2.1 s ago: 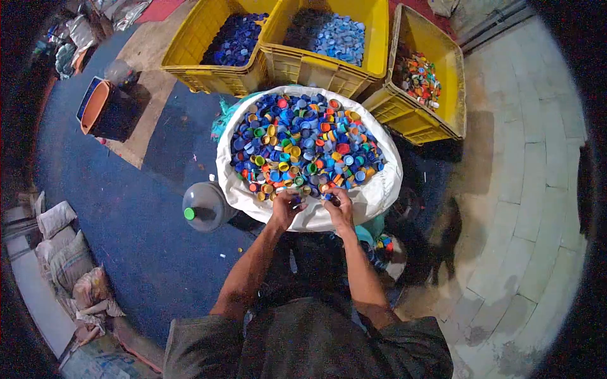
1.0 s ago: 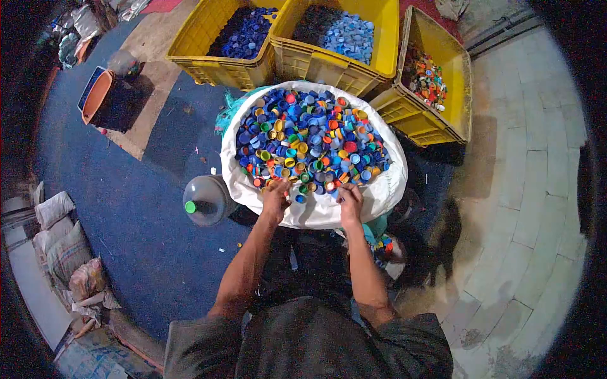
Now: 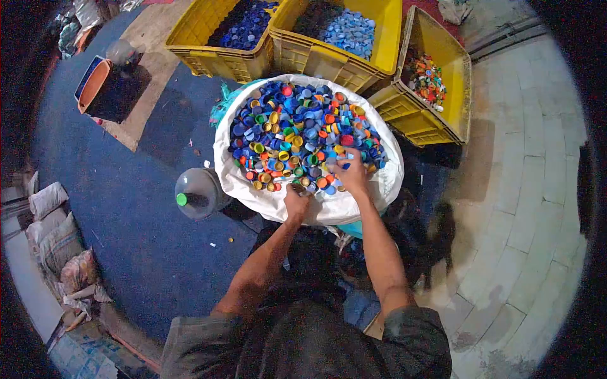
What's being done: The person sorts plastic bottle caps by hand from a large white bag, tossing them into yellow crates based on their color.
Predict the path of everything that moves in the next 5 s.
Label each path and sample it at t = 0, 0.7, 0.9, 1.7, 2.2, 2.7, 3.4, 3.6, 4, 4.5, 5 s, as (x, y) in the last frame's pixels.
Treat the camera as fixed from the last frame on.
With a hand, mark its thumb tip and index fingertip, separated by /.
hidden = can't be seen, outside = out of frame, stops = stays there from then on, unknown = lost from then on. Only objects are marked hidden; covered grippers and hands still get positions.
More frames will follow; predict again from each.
handful of dark blue bottle caps: hidden hidden hidden (272, 197) (267, 199) (265, 184) hidden hidden hidden hidden hidden
handful of dark blue bottle caps: (345, 166) (349, 205) (339, 212) (321, 196) (312, 187) (316, 198) hidden hidden hidden hidden hidden
left hand: (313, 192)/(299, 187) (317, 187)/(301, 181) (301, 183)/(297, 181) (263, 189)/(276, 186) (264, 185)/(272, 183) (259, 171)/(270, 170) (177, 45)/(208, 49) (195, 112)/(214, 113) (229, 187)/(232, 188) (262, 189)/(256, 185) (249, 212)/(245, 211)
right hand: (332, 166)/(346, 150) (358, 197)/(346, 194) (336, 200)/(333, 200) (309, 196)/(316, 181) (312, 186)/(317, 183) (323, 194)/(313, 185) (281, 48)/(263, 46) (298, 113)/(291, 108) (315, 204)/(318, 199) (303, 205)/(309, 198) (289, 191)/(295, 177)

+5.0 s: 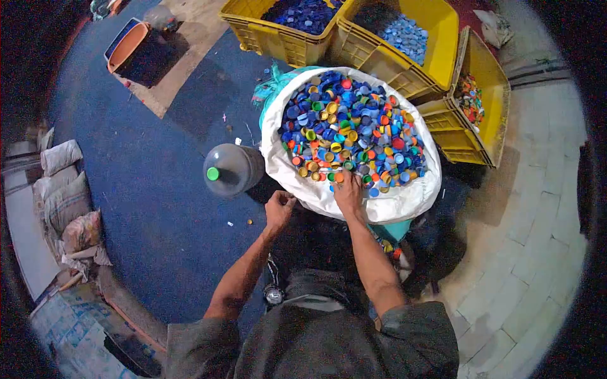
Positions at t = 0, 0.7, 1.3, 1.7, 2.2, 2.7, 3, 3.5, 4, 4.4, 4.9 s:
handful of orange bottle caps: (339, 177) (354, 191) (369, 204) (366, 208) (359, 196) (352, 184) (348, 177) (353, 205) (363, 201) (360, 166) (372, 164)
handful of red-orange bottle caps: hidden hidden hidden hidden hidden hidden hidden hidden (305, 166) (346, 184) (353, 186)
left hand: (293, 199)/(289, 197) (315, 196)/(305, 188) (320, 182)/(321, 172) (324, 178)/(323, 171) (320, 184)/(314, 178) (297, 183)/(298, 186) (294, 176)/(288, 173) (298, 165)/(291, 156) (301, 147)/(314, 145) (343, 155)/(359, 161) (355, 154)/(367, 161)
right hand: (335, 184)/(345, 171) (331, 177)/(335, 170) (378, 196)/(373, 193) (375, 198)/(370, 194) (351, 185)/(357, 178) (345, 181)/(354, 173) (345, 179)/(354, 170) (360, 194)/(352, 191) (367, 188)/(364, 187) (363, 179)/(370, 168) (374, 172)/(379, 161)

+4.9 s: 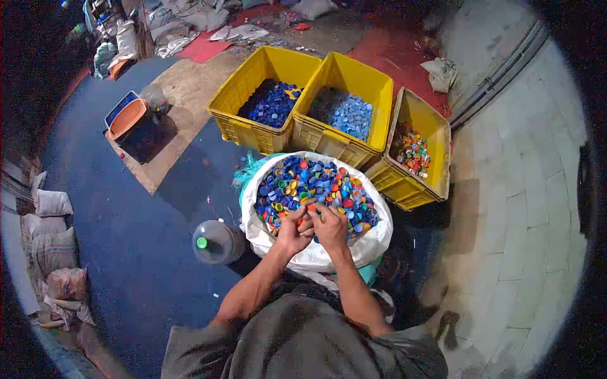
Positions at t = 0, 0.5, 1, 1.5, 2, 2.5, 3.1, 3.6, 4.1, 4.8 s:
handful of orange bottle caps: (311, 208) (310, 203) (306, 214) (325, 219) (341, 223) (354, 227) (408, 222) hidden hidden hidden
handful of red-orange bottle caps: (303, 226) (300, 228) (298, 230) (305, 227) (311, 226) (316, 224) (390, 207) hidden hidden hidden
left hand: (301, 205)/(309, 208) (302, 208)/(310, 193) (296, 209)/(310, 202) (297, 199)/(310, 205) (300, 204)/(319, 208) (317, 216)/(324, 217) (388, 187)/(399, 197) (323, 167)/(337, 173) (271, 203)/(269, 203) (295, 164)/(291, 153)
right hand: (313, 212)/(315, 206) (309, 212)/(314, 201) (303, 217)/(311, 208) (306, 224)/(314, 199) (309, 226)/(317, 209) (363, 222)/(354, 216) (423, 225)/(418, 217) (406, 220)/(402, 215) (333, 197)/(337, 192) (298, 159)/(304, 158)

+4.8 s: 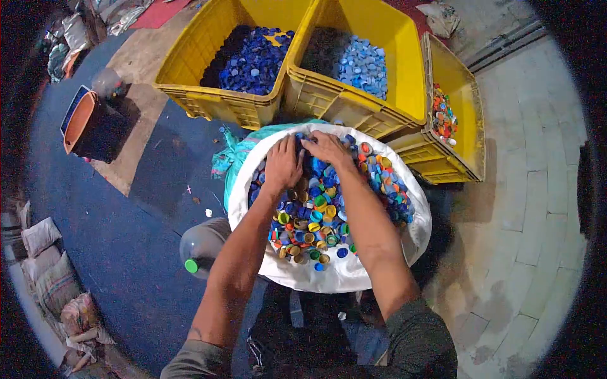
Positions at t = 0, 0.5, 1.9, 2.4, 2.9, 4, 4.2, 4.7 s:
handful of dark blue bottle caps: hidden hidden hidden (355, 248) hidden (344, 257) (346, 271) (348, 264)
handful of dark blue bottle caps: hidden hidden hidden hidden hidden (259, 232) (269, 223) (270, 225)
left hand: (301, 154)/(292, 137) (316, 183)/(311, 174) (295, 231)/(297, 226) (263, 248)/(269, 249) (238, 271)/(242, 272) (270, 235)/(259, 222) (276, 229)/(268, 213) (280, 228)/(270, 218)
right hand: (304, 142)/(312, 137) (319, 175)/(323, 168) (352, 256)/(357, 241) (349, 248)/(356, 241) (319, 228)/(341, 221) (358, 254)/(348, 244) (361, 265)/(353, 258) (348, 253)/(346, 249)

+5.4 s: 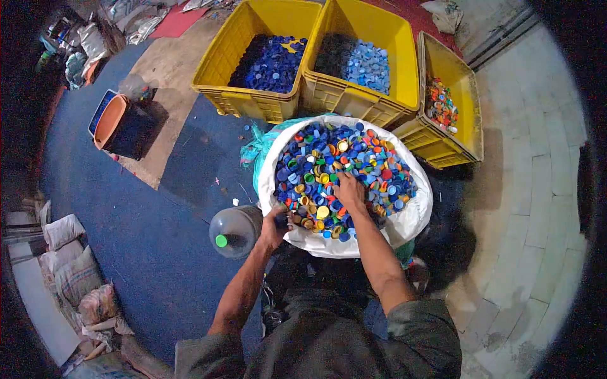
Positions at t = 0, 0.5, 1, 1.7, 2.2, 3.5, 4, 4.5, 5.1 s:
handful of dark blue bottle caps: (365, 219) (372, 217) (375, 238) (349, 224) (303, 75) hidden hidden hidden hidden
handful of dark blue bottle caps: (282, 221) (324, 189) (315, 194) (300, 200) (270, 71) hidden hidden hidden hidden
handful of dark blue bottle caps: hidden hidden hidden hidden hidden (337, 206) (362, 213) (370, 251) hidden
left hand: (280, 206)/(288, 208) (334, 191)/(329, 183) (346, 187)/(344, 176) (295, 182)/(304, 182) (228, 70)/(265, 71) (302, 235)/(300, 234) (308, 215)/(303, 211) (320, 207)/(312, 198) (312, 201)/(308, 197)
right hand: (335, 186)/(342, 173) (382, 212)/(373, 205) (383, 234)/(378, 226) (362, 221)/(351, 209) (336, 81)/(321, 84) (332, 209)/(344, 195) (366, 209)/(367, 203) (378, 243)/(374, 238) (358, 237)/(363, 232)

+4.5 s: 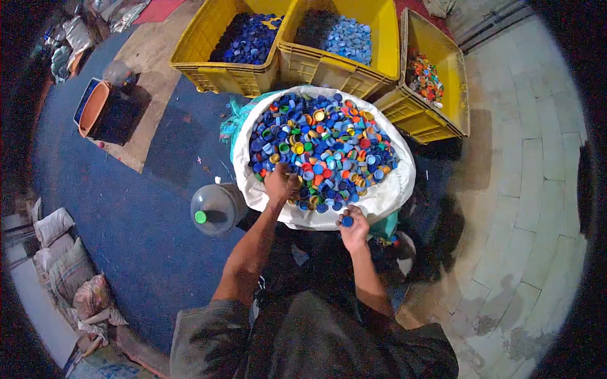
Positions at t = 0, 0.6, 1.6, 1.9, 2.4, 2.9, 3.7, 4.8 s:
handful of dark blue bottle caps: (347, 221) hidden hidden hidden (340, 211) (306, 165) hidden hidden
left hand: (294, 176)/(286, 167) (284, 168)/(281, 165) (296, 209)/(291, 207) (306, 199)/(295, 193) (302, 192)/(299, 192) (257, 140)/(265, 138) (281, 194)/(284, 193) (312, 219)/(305, 215)
right hand: (355, 212)/(351, 208) (334, 207)/(340, 201) (320, 192)/(329, 189) (334, 205)/(344, 201) (344, 205)/(341, 198) (317, 149)/(311, 151) (336, 198)/(343, 192) (337, 200)/(334, 185)

